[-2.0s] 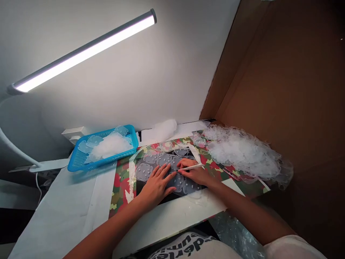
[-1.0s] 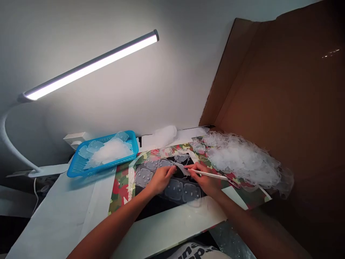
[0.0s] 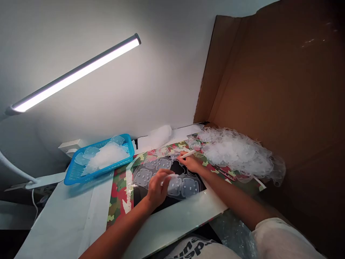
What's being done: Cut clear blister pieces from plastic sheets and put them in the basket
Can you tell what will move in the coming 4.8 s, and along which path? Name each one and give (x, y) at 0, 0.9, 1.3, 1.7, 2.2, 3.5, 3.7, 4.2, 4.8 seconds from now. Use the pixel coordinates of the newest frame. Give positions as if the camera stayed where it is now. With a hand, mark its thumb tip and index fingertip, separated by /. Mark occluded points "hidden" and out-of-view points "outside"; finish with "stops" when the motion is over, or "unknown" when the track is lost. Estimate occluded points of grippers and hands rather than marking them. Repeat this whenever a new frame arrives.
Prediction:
white craft knife: (187, 155) (193, 165) (171, 169) (171, 170) (173, 179) (177, 152) (178, 153) (157, 168) (155, 177)
clear blister piece: (170, 180) (151, 171) hidden hidden hidden hidden hidden hidden hidden
clear blister piece: (163, 165) (163, 165) (163, 165) (163, 165) (163, 165) (161, 190) (135, 189) hidden hidden
left hand: (170, 175)/(170, 175) (158, 171)/(159, 170) (150, 188)/(160, 174) (151, 197)/(160, 179) (151, 197)/(161, 180) (152, 183)/(155, 187) (134, 182)/(139, 181) (140, 187)/(148, 175) (139, 190)/(147, 177)
right hand: (178, 157)/(183, 160) (178, 167)/(180, 171) (161, 171)/(164, 174) (161, 173)/(163, 175) (166, 167)/(164, 169) (168, 156)/(172, 159) (165, 156)/(169, 159) (147, 172)/(151, 174) (147, 175)/(147, 178)

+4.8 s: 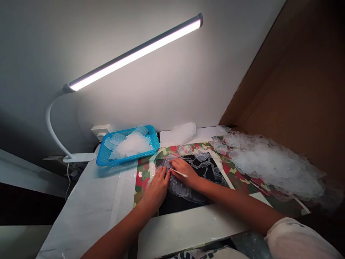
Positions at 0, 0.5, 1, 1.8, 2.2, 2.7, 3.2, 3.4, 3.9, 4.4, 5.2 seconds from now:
white craft knife: (178, 173) (210, 151) (197, 154) (221, 174) (228, 174) (232, 174) (230, 174) (228, 174) (243, 179) (230, 157) (224, 183)
clear plastic blister sheet: (187, 180) (191, 181) (193, 183) (206, 189) (206, 189) (206, 189) (206, 189) (206, 189) (206, 189) (195, 171) (183, 166)
clear blister piece: hidden hidden hidden (156, 202) (159, 204) (158, 203) (160, 205) (162, 205) hidden hidden hidden
clear blister piece: (169, 164) (184, 152) (174, 172) (177, 175) (181, 180) (182, 177) (183, 178) (185, 178) hidden hidden hidden
left hand: (161, 182)/(169, 172) (162, 172)/(170, 169) (177, 169)/(175, 168) (175, 176)/(173, 176) (178, 175)/(180, 172) (176, 172)/(178, 167) (177, 172)/(181, 169) (181, 176)/(183, 171) (143, 132)/(142, 130) (173, 156)/(178, 155) (199, 198)/(204, 186)
right hand: (170, 169)/(171, 172) (195, 148)/(197, 153) (181, 160)/(186, 164) (199, 177)/(203, 182) (204, 174)/(206, 180) (207, 170)/(208, 177) (207, 171)/(207, 177) (206, 172)/(207, 178) (218, 173)/(216, 177) (212, 157)/(216, 161) (210, 185)/(213, 188)

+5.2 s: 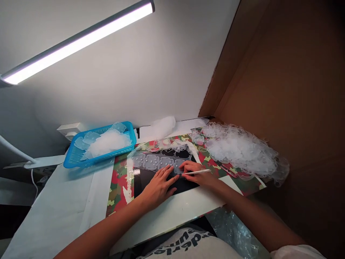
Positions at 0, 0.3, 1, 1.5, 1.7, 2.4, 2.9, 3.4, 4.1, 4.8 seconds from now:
white craft knife: (196, 172) (198, 176) (217, 179) (200, 153) (199, 152) (211, 158) (209, 169) (211, 169) (210, 170) (202, 171)
clear blister piece: (181, 165) (181, 165) (184, 163) (182, 169) (183, 169) (171, 168) (170, 164) (173, 164) (173, 163) (174, 168)
left hand: (174, 188)/(180, 176) (172, 188)/(180, 177) (178, 160)/(177, 168) (182, 164)/(181, 165) (184, 172)/(183, 176) (169, 163)/(170, 160) (179, 170)/(175, 156) (181, 170)/(178, 157) stops
right hand: (184, 175)/(187, 177) (185, 176)/(186, 179) (195, 169)/(196, 175) (186, 157)/(191, 162) (186, 156)/(190, 160) (192, 159)/(195, 166) (189, 170)/(192, 176) (191, 167)/(192, 173) (190, 166)/(194, 173) (187, 165)/(186, 170)

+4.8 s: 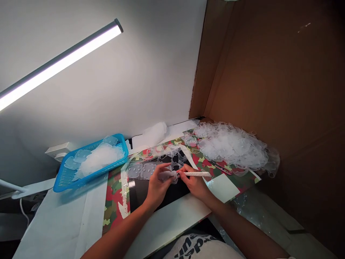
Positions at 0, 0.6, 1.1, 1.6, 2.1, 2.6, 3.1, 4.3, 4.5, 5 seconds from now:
white craft knife: (196, 174) (208, 170) (220, 178) (216, 216) (212, 232) (213, 178) (204, 197) (178, 173) (178, 174) (180, 176)
clear blister piece: (168, 175) (156, 178) (161, 181) (162, 189) (161, 189) (159, 187) (151, 194) hidden hidden hidden
left hand: (176, 176)/(171, 165) (161, 177)/(154, 164) (165, 183)/(159, 167) (166, 188)/(155, 188) (167, 190)/(155, 190) (167, 187)/(161, 181) (155, 191)/(144, 194) (159, 192)/(165, 179) stops
right hand: (180, 170)/(181, 176) (191, 168)/(196, 175) (193, 175)/(198, 183) (181, 199)/(180, 205) (181, 203)/(174, 210) (185, 175)/(188, 179) (173, 197)/(178, 202) (167, 177)/(169, 179) (166, 177)/(168, 179) (169, 164)/(168, 165)

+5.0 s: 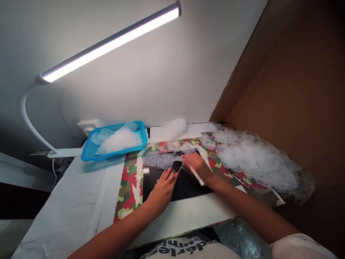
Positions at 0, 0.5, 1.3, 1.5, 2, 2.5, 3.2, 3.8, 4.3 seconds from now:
white craft knife: (196, 175) (206, 177) (198, 154) (199, 156) (220, 179) (221, 201) (225, 203) (222, 199) (226, 190)
clear plastic blister sheet: (167, 159) (170, 159) (173, 160) (174, 160) (177, 160) stops
clear blister piece: (184, 160) (177, 164) (184, 182) (167, 176) (169, 172) (171, 178) (170, 181) (170, 181) (168, 187)
left hand: (171, 185)/(179, 176) (176, 158)/(177, 164) (180, 189)/(181, 193) (161, 183)/(161, 186) (162, 165)/(157, 168) (174, 184)/(170, 162) (177, 181)/(172, 183) (178, 181)/(170, 184) (179, 186)/(174, 189)
right hand: (186, 160)/(184, 162) (187, 170)/(187, 174) (188, 155)/(192, 159) (191, 156)/(193, 160) (194, 175)/(198, 182) (190, 189)/(194, 197) (191, 191)/(193, 199) (190, 189)/(192, 196) (195, 185)/(198, 193)

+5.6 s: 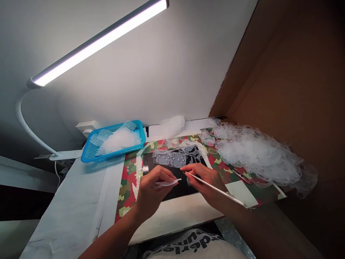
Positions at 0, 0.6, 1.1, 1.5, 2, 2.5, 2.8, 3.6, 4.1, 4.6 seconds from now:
white craft knife: (216, 189) (230, 178) (200, 164) (189, 163) (187, 178) (212, 155) (202, 157) (191, 151) (210, 164) (218, 189)
clear blister piece: (168, 183) (182, 176) hidden hidden hidden hidden hidden hidden hidden hidden
clear blister piece: (178, 159) (178, 159) (178, 159) (178, 159) (178, 159) (184, 151) (177, 159) (176, 167) (169, 170) (169, 171)
left hand: (176, 183)/(171, 186) (175, 180)/(175, 175) (170, 175)/(176, 168) (171, 175)/(176, 169) (170, 174)/(176, 169) (167, 162)/(174, 165) (176, 149)/(176, 164) (174, 171)/(176, 172) (164, 162)/(161, 164) (164, 164)/(162, 165)
right hand: (188, 175)/(183, 174) (206, 173)/(207, 179) (187, 165)/(188, 169) (178, 167)/(179, 169) (178, 167)/(176, 169) (193, 152)/(195, 158) (183, 160)/(183, 164) (180, 154)/(183, 158) (189, 168)/(192, 174) (186, 179)/(189, 185)

